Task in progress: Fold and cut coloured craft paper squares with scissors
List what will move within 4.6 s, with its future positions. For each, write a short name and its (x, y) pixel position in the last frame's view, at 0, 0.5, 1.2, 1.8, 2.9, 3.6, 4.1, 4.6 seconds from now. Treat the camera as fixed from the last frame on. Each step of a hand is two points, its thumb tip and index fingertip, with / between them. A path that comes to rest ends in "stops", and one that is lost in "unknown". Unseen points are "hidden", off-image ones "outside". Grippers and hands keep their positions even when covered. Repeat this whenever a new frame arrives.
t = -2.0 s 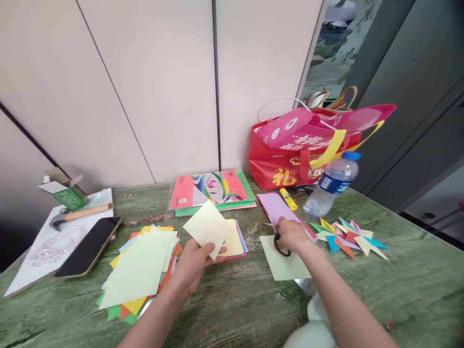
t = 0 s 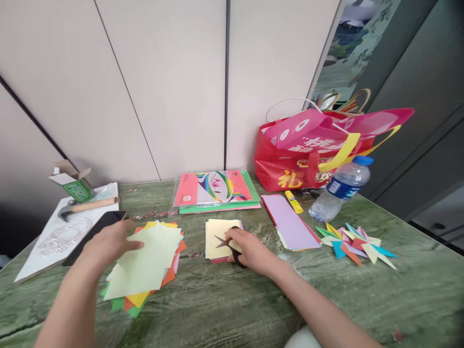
black-handled scissors: (231, 247) (241, 236) (242, 255) (245, 237) (274, 216) (228, 264) (233, 262) (232, 264)
pale yellow paper sheet: (220, 238) (222, 240) (213, 250) (209, 275) (218, 218) (190, 215) (197, 222) (197, 223)
right hand: (231, 261)/(225, 246) (232, 239)/(236, 236) (224, 265)/(232, 253) (234, 237)/(238, 234) (257, 214)/(267, 211) (216, 287)/(214, 263) (220, 281)/(218, 261) (218, 282)/(218, 260)

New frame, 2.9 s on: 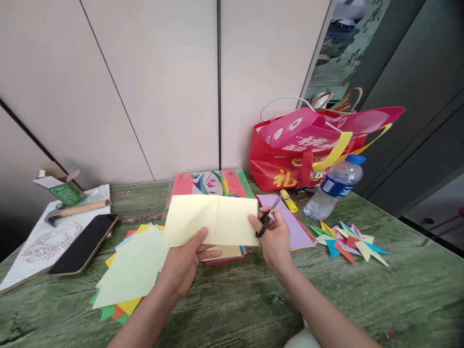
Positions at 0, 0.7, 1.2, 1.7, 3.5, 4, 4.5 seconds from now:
black-handled scissors: (268, 217) (220, 269) (224, 267) (224, 269) (225, 265) stops
pale yellow paper sheet: (212, 220) (182, 218) (190, 225) (190, 226) hidden (190, 225) (193, 227)
left hand: (209, 229)/(204, 217) (191, 224)/(190, 213) (201, 230)/(197, 228) (202, 230)/(199, 231) unknown
right hand: (251, 215)/(261, 212) (206, 295)/(206, 268) (210, 289)/(210, 266) (209, 290)/(210, 265) (209, 285)/(211, 267) (209, 282)/(212, 269) (210, 283)/(210, 261)

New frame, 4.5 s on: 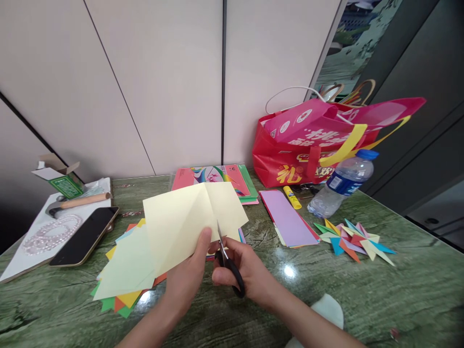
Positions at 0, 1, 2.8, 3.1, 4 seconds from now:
right hand: (211, 280)/(211, 257) (212, 274)/(213, 254) (216, 273)/(215, 249) stops

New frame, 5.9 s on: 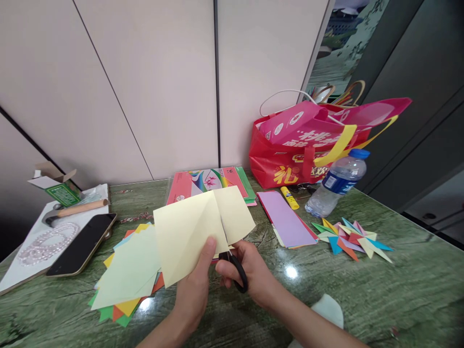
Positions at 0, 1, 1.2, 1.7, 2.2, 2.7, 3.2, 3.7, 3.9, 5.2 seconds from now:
black-handled scissors: (232, 261) (235, 258) (236, 258) (236, 258) (236, 257) (235, 255) (234, 253) (231, 254) (251, 230) (222, 268)
pale yellow paper sheet: hidden (210, 228) (210, 229) (210, 229) (211, 229) (211, 228) (190, 215) (168, 201) (194, 233) (176, 208)
right hand: (216, 271)/(212, 253) (223, 273)/(212, 239) (222, 273)/(212, 237) (217, 270)/(215, 246) (216, 270)/(217, 247) (215, 271)/(216, 251) (216, 266)/(214, 250) (214, 268)/(216, 255) (234, 230)/(237, 222) (213, 297)/(207, 271)

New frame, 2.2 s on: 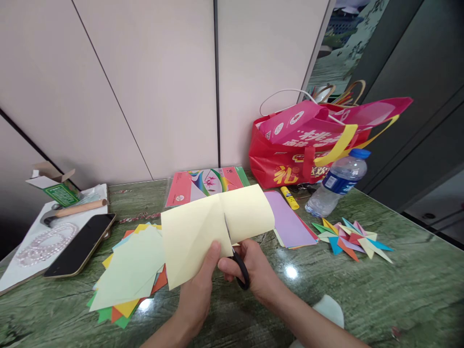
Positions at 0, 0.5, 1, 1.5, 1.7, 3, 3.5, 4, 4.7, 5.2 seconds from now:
black-handled scissors: (236, 258) (235, 256) (234, 254) (232, 254) (251, 231) (222, 269) (225, 265) (227, 263) stops
pale yellow paper sheet: (210, 229) (211, 229) (190, 216) (168, 201) (194, 233) (176, 209) (189, 219) stops
right hand: (216, 271)/(217, 248) (215, 272)/(216, 251) (216, 268)/(214, 250) (214, 269)/(216, 256) (234, 231)/(237, 222) (213, 299)/(206, 272) (214, 282)/(209, 266) (214, 284)/(210, 263) (214, 279)/(211, 266) (213, 279)/(213, 268)

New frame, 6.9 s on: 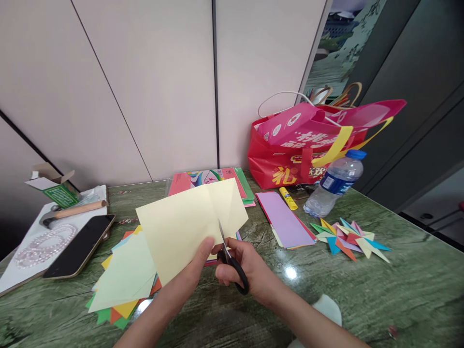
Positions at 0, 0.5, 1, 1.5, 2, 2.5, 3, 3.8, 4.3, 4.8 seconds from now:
black-handled scissors: (228, 258) (229, 257) (229, 257) (229, 256) (226, 255) (223, 263) (223, 249) (225, 249) (226, 249) (238, 240)
pale yellow paper sheet: (188, 225) (189, 226) (188, 227) (182, 224) (183, 219) (162, 206) (149, 228) (128, 264) stops
pale yellow paper square: hidden hidden hidden (235, 227) (231, 217) (207, 207) hidden hidden hidden hidden
left hand: (206, 235)/(199, 227) (205, 236)/(199, 228) (208, 235)/(210, 236) (204, 235)/(200, 225) (202, 231)/(197, 218) (179, 223)/(175, 222) unknown
right hand: (213, 276)/(214, 257) (213, 271)/(214, 259) (214, 269)/(217, 263) (215, 267)/(217, 267) (214, 264)/(215, 261) (208, 274)/(214, 264) (226, 257)/(220, 246) (229, 259)/(222, 246) (231, 259)/(222, 248) (231, 236)/(231, 231)

